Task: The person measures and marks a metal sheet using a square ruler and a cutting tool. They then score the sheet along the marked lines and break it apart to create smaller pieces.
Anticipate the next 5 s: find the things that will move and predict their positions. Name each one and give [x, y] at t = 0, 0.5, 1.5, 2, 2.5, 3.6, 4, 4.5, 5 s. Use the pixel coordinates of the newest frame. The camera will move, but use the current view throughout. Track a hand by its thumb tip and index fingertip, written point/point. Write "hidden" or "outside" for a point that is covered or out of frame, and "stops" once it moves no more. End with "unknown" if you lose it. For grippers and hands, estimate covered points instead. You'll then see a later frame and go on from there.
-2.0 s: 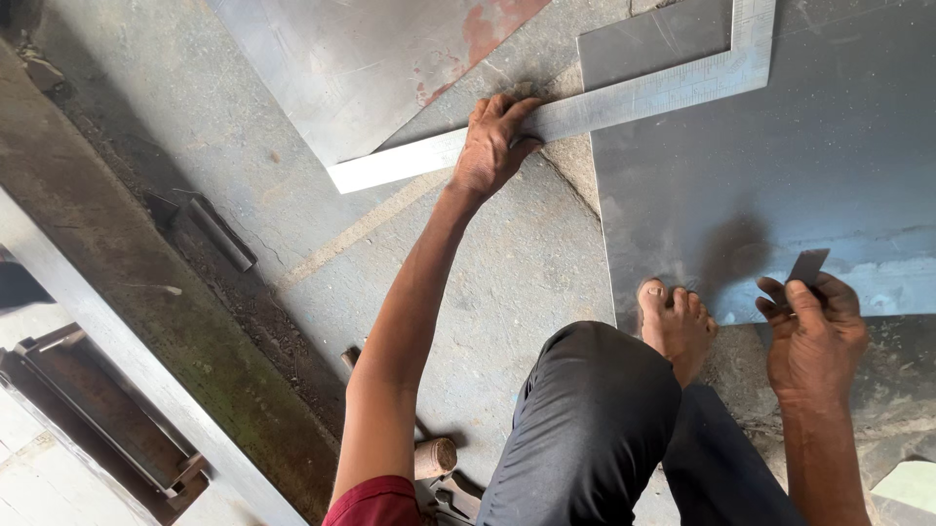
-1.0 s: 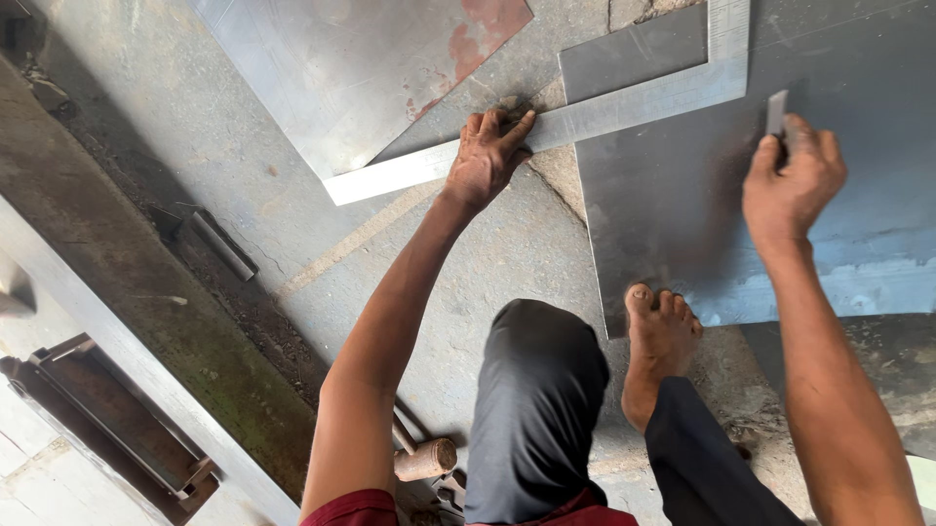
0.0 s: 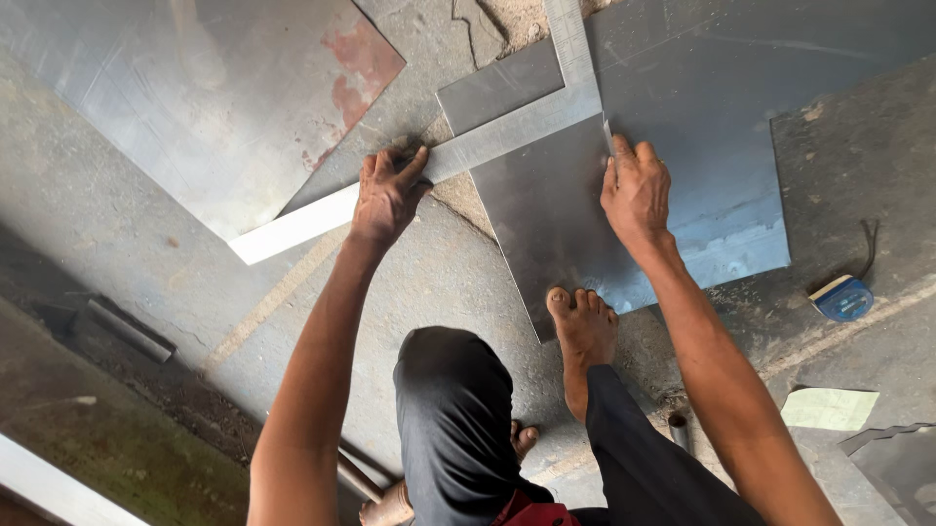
L-shaped steel square ruler: [490, 142] [486, 147] [579, 260] [574, 259] [561, 261] [564, 265] [559, 267] [593, 264] [679, 221]
small flat metal scribing blade: [608, 136] [608, 145] [662, 233] [679, 241] [679, 236] [657, 267] [653, 259] [748, 342] [801, 501]
left hand: [431, 191]/[427, 150] [428, 193]/[427, 152] [512, 303]/[516, 267] [512, 297]/[520, 259] [506, 295]/[516, 261] [498, 301]/[506, 265] [494, 309]/[500, 273] [532, 299]/[537, 267] [626, 245]/[633, 209]
right hand: [612, 161]/[617, 135] [619, 158]/[626, 149] [664, 246]/[668, 234] [673, 263]/[677, 250] [672, 255]/[679, 243] [676, 278]/[681, 258] [662, 274]/[667, 255] [736, 349]/[731, 342] [789, 437]/[803, 427]

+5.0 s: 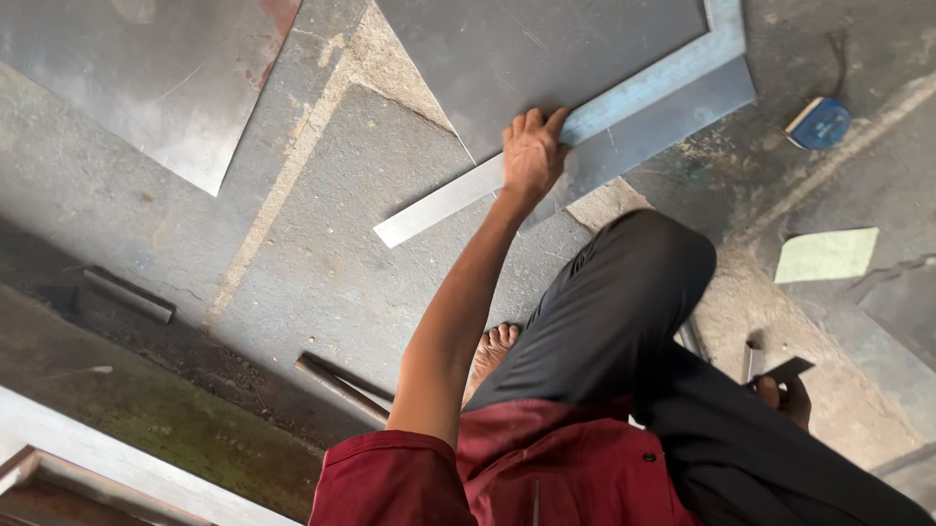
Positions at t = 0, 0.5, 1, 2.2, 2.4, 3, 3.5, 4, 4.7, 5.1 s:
L-shaped steel square ruler: [614, 107] [616, 98] [613, 106] [608, 91] [606, 96] [608, 114] [583, 111] outside outside outside
small flat metal scribing blade: [782, 374] [902, 253] [827, 144] [774, 144] [776, 144] [782, 124] [781, 128] [759, 142] [742, 113] [752, 23]
left hand: [567, 146]/[565, 105] [561, 153]/[560, 109] [553, 159]/[549, 118] [544, 149]/[540, 107] [542, 151]/[536, 109] [539, 163]/[531, 127] [519, 160]/[513, 128] [403, 12]/outside [409, 9]/outside outside
right hand: [761, 310]/[780, 299] [877, 269]/[878, 256] [814, 166]/[819, 151] [765, 160]/[765, 147] [767, 157]/[766, 145] [771, 140]/[775, 127] [771, 142]/[775, 133] [749, 154]/[752, 143] [733, 132]/[746, 112] [696, 67]/[723, 42]

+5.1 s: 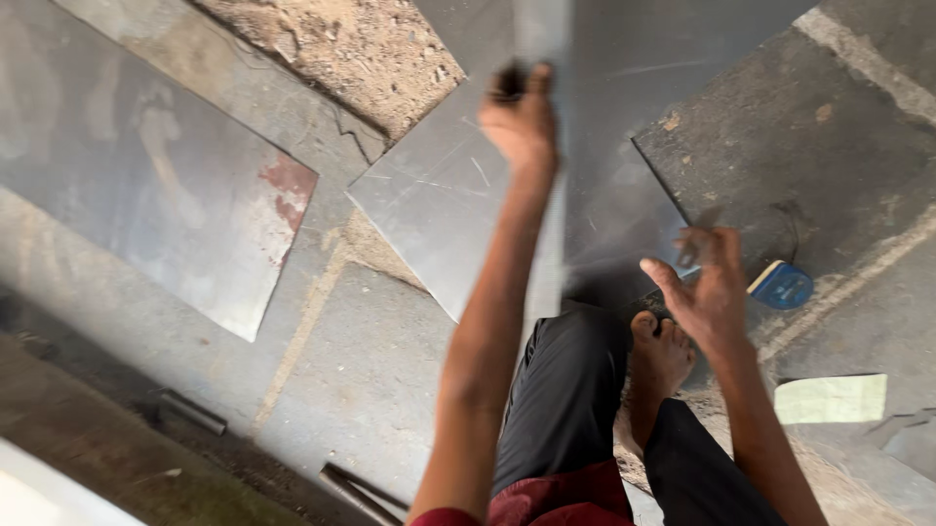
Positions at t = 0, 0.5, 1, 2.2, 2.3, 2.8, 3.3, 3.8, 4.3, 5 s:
L-shaped steel square ruler: [544, 73] [609, 78] [573, 138] [589, 151] [597, 145] [589, 143] [601, 139] [589, 138] stops
small flat metal scribing blade: [699, 228] [711, 274] [727, 322] [727, 345] [736, 342] [726, 338] [730, 341] [733, 317] [736, 320] [728, 330]
left hand: [551, 71]/[530, 71] [616, 83]/[602, 92] [483, 103]/[466, 83] [453, 143]/[410, 111] [449, 147]/[415, 121] [447, 140]/[415, 117] [440, 127]/[417, 97] [441, 118]/[411, 100] [443, 120]/[420, 101] [440, 129]/[397, 96]
right hand: [649, 266]/[677, 238] [665, 282]/[726, 249] [688, 324]/[743, 310] [698, 349]/[725, 331] [704, 352]/[718, 330] [696, 343]/[733, 327] [699, 340]/[737, 332] [688, 341]/[725, 328] [684, 338]/[722, 326] [683, 333]/[723, 324]

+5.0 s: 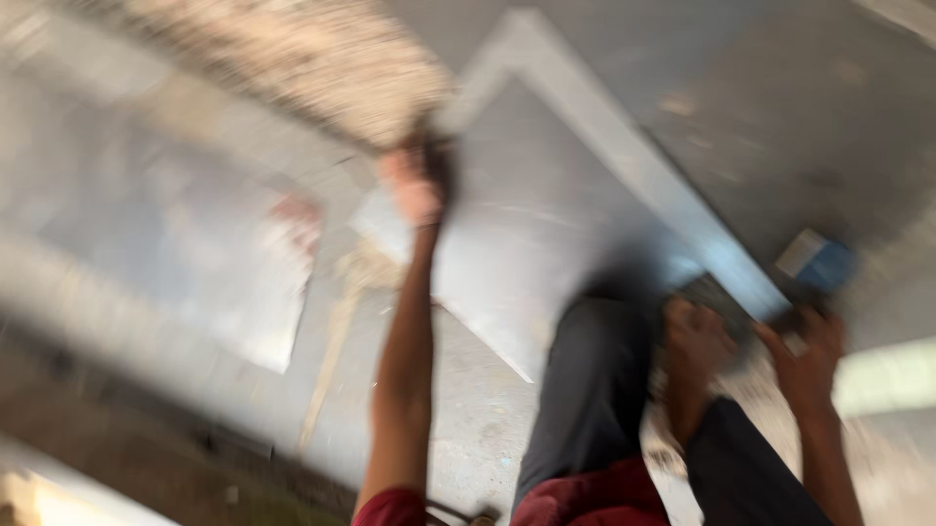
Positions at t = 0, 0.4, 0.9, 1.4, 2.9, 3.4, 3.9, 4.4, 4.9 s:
L-shaped steel square ruler: [607, 129] [627, 124] [626, 126] [593, 125] [585, 124] [586, 126] [589, 126] [591, 125] [558, 125]
small flat metal scribing blade: [805, 315] [800, 322] [826, 304] [811, 291] [804, 283] [810, 280] [814, 278] [754, 241] [682, 196]
left hand: [450, 144]/[401, 120] [459, 150]/[419, 133] [460, 146]/[416, 128] [432, 132]/[394, 124] [429, 136]/[400, 131] [432, 136]/[402, 132] [428, 137]/[397, 136] [421, 141]/[390, 130] [417, 144]/[387, 136]
right hand: [750, 322]/[798, 308] [754, 314]/[809, 307] [757, 320]/[801, 324] [752, 319]/[798, 300] [745, 316]/[786, 294] [750, 310]/[793, 291] [755, 307]/[798, 292] [754, 309]/[795, 295] [699, 231]/[685, 211]

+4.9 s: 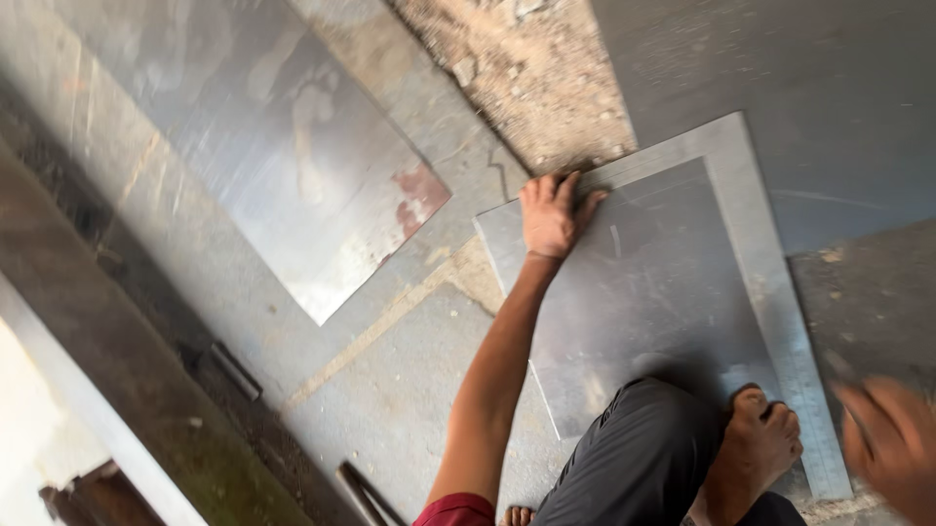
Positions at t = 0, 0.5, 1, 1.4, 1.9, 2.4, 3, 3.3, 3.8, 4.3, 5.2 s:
L-shaped steel square ruler: [758, 251] [748, 239] [746, 229] [739, 233] [742, 236] [759, 227] [827, 247] [873, 257] [864, 253] [862, 241] [855, 247]
small flat metal scribing blade: [842, 371] [605, 146] [601, 154] [601, 151] [598, 147] [604, 140] outside outside [881, 155] [885, 257] [867, 161]
left hand: [603, 195]/[573, 171] [600, 196]/[571, 169] [554, 219]/[523, 191] [550, 216]/[525, 194] [549, 212]/[525, 191] [553, 209]/[529, 188] [632, 182]/[603, 146] [860, 234]/[849, 145] [836, 237]/[835, 143] [833, 225]/[829, 136] [830, 224]/[818, 139]
right hand: [845, 410]/[841, 386] [610, 194]/[607, 163] [614, 196]/[610, 166] [611, 192]/[607, 167] [616, 188]/[606, 164] [613, 183]/[605, 154] outside outside [885, 183]/[895, 145] [888, 290]/[885, 250] [885, 197]/[885, 157]

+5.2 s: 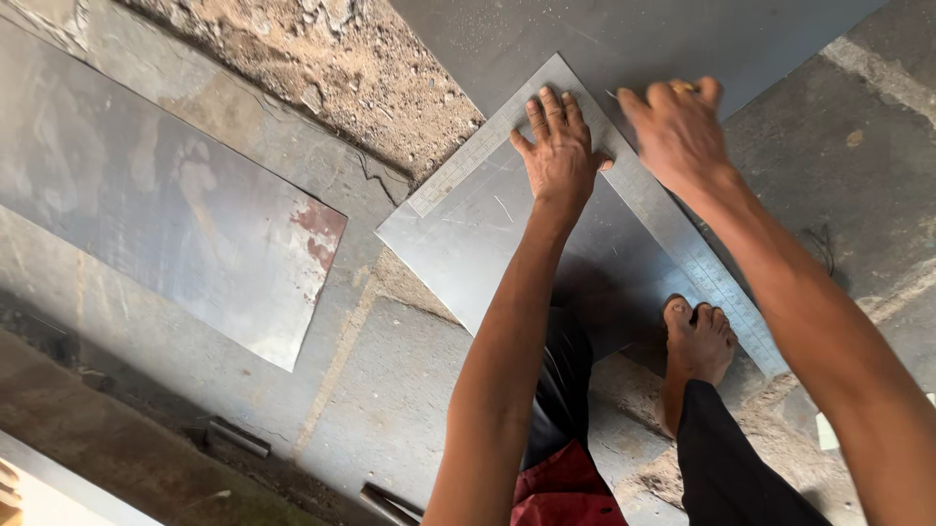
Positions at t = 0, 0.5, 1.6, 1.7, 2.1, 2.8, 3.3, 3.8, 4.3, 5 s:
L-shaped steel square ruler: [629, 178] [629, 175] [589, 186] [468, 185] [449, 212] [442, 215] [451, 213] [442, 210] [442, 198] [434, 198]
small flat metal scribing blade: [614, 96] [635, 142] [600, 273] [527, 334] [648, 346] [618, 352] [615, 366] [646, 366] [644, 367] [650, 337]
left hand: [610, 162]/[565, 94] [607, 161]/[561, 90] [586, 124]/[567, 90] [497, 170]/[472, 148] [385, 297]/[362, 269] [380, 295]/[357, 271] [387, 292]/[365, 271] [386, 288]/[361, 279] [381, 279]/[359, 255] [376, 281]/[357, 251]
right hand: [645, 121]/[624, 89] [663, 174]/[641, 143] [564, 285]/[582, 259] [500, 347]/[506, 309] [646, 366]/[657, 323] [619, 373]/[617, 341] [615, 385]/[608, 363] [644, 385]/[643, 361] [642, 390]/[642, 365] [652, 351]/[650, 338]

